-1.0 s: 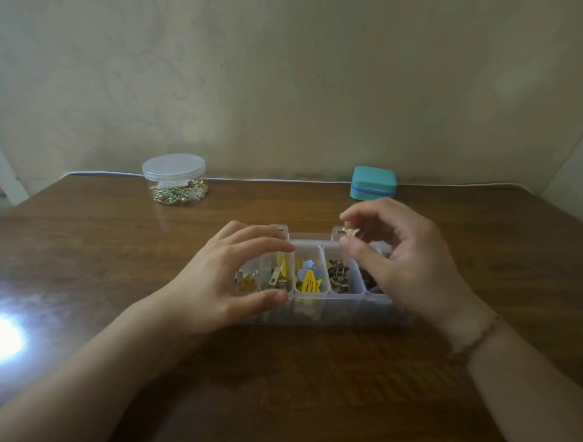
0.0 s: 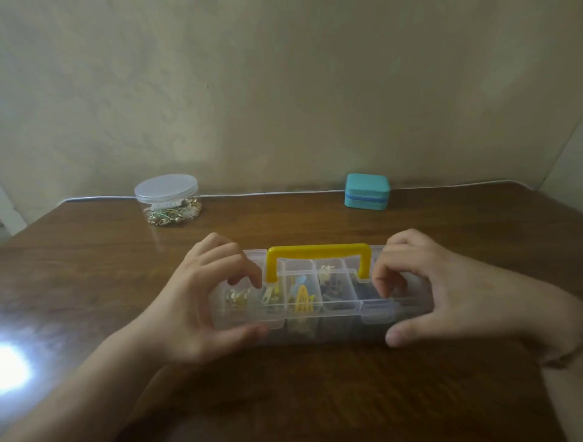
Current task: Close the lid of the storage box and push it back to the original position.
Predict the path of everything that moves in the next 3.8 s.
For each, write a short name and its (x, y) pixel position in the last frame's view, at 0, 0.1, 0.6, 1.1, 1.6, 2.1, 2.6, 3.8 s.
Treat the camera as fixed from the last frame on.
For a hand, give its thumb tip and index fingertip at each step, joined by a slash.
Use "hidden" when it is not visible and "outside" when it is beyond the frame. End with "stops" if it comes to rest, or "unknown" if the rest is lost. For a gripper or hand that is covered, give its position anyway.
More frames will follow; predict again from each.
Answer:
clear plastic storage box with yellow handle: (319, 296) (318, 296) (308, 284) (302, 268) (303, 267) (264, 265) (291, 276) (284, 186)
left hand: (269, 325)/(259, 293) (273, 327)/(262, 291) (266, 304)/(262, 278) (270, 288)/(265, 228) (281, 262)/(255, 222) (241, 238)/(239, 233) (287, 310)/(308, 267) (197, 194)/(156, 176)
right hand: (385, 347)/(373, 296) (374, 342)/(374, 296) (349, 304)/(358, 282) (345, 297)/(337, 222) (344, 272)/(336, 221) (252, 352)/(245, 324) (338, 279)/(302, 233) (341, 187)/(365, 183)

